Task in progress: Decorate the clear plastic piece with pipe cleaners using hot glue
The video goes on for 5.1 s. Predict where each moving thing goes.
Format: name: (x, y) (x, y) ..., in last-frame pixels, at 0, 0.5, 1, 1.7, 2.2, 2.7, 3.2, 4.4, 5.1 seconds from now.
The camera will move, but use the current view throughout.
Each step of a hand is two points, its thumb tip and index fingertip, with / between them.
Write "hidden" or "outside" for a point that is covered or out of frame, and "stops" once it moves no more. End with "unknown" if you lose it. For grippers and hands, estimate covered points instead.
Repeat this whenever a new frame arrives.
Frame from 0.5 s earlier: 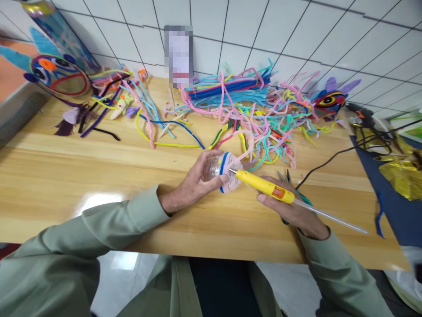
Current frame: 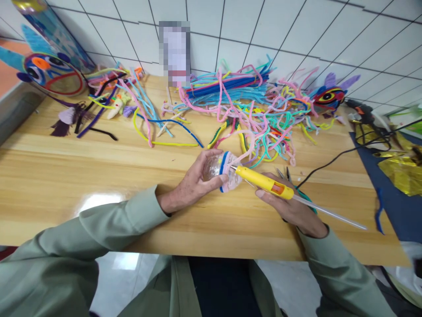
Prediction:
yellow hot glue gun: (265, 183) (265, 184) (265, 185) (264, 185) (264, 184) (263, 184) (262, 187) (259, 190) (300, 162)
right hand: (255, 190)/(257, 193) (254, 191)/(256, 194) (254, 191)/(256, 195) (252, 192)/(252, 193) (253, 192)/(250, 188) (250, 193)/(251, 190) (251, 192)/(251, 196) (249, 194)/(250, 192) (288, 173)/(285, 163)

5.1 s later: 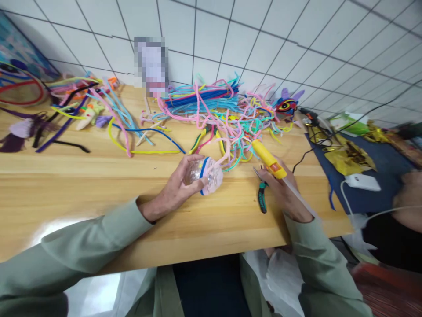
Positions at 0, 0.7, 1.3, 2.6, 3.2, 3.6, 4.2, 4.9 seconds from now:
clear plastic piece wrapped with pink and blue pipe cleaners: (206, 175) (209, 178) (209, 178) (208, 182) (208, 178) (210, 180) stops
yellow hot glue gun: (269, 159) (290, 159) (291, 162) stops
left hand: (208, 178)/(204, 160) (210, 184)/(211, 165) (213, 188)/(214, 166) (216, 193)/(217, 169) (214, 190)/(215, 168) (215, 193)/(218, 168) (216, 196)/(220, 170) (216, 198)/(221, 172)
right hand: (262, 170)/(259, 162) (280, 166)/(277, 162) (215, 165)/(222, 174) (210, 165)/(223, 177) (214, 178)/(218, 182) (215, 175)/(220, 183) (215, 176)/(219, 183) (214, 175)/(223, 181)

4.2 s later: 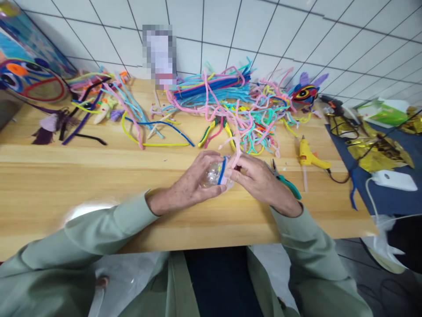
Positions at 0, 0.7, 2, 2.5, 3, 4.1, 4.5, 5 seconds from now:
left hand: (224, 189)/(228, 162) (224, 191)/(229, 165) (223, 183)/(227, 165) (221, 183)/(226, 167) (222, 179)/(223, 167) (220, 177)/(218, 170) (218, 175)/(215, 170) (216, 178)/(215, 172)

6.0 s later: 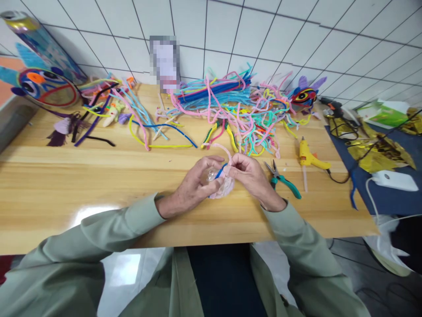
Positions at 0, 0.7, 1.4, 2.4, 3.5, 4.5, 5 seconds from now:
clear plastic piece wrapped with pink and blue pipe cleaners: (220, 179) (220, 178) (218, 179) (219, 174) (211, 165) (216, 165) (217, 166)
yellow hot glue gun: (307, 157) (307, 157) (307, 157) (314, 158) (259, 163) (246, 175) (248, 177)
left hand: (221, 180)/(220, 171) (220, 179)/(222, 172) (223, 180)/(225, 164) (218, 178)/(219, 165) (213, 168)/(207, 153) (215, 167)/(211, 152) (214, 167)/(211, 152)
right hand: (223, 169)/(231, 170) (220, 168)/(232, 172) (219, 171)/(229, 174) (304, 170)/(306, 166) (250, 170)/(252, 172) (241, 178)/(238, 177) (243, 180)/(240, 180)

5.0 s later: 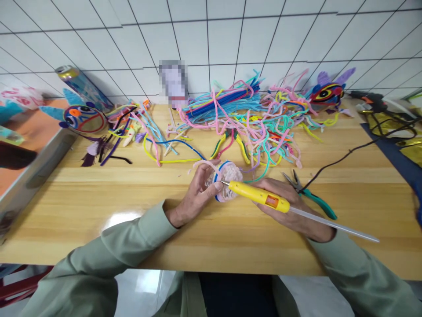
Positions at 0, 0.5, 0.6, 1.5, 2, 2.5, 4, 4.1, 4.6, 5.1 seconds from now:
right hand: (256, 197)/(252, 197) (257, 195)/(255, 198) (257, 195)/(256, 198) (257, 196)/(256, 199) (256, 196)/(256, 199) (257, 192)/(259, 196) (256, 196)/(258, 200) (256, 195)/(260, 201) (256, 197)/(256, 201) (259, 200)/(254, 202)

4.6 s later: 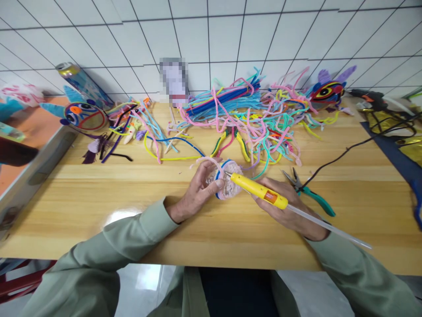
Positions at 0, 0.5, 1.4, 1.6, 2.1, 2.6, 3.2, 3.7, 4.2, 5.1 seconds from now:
clear plastic piece wrapped with pink and blue pipe cleaners: (227, 180) (227, 180) (223, 183) (227, 183) (222, 187) stops
yellow hot glue gun: (260, 191) (257, 197) (340, 167) (353, 162) (340, 172) stops
left hand: (223, 182)/(221, 163) (223, 182)/(220, 164) (226, 184)/(222, 170) (226, 185)/(224, 171) (229, 189)/(227, 170) (228, 190)/(226, 168) (226, 190)/(227, 169) (222, 182)/(225, 169) (227, 183)/(223, 170) (226, 185)/(223, 172)

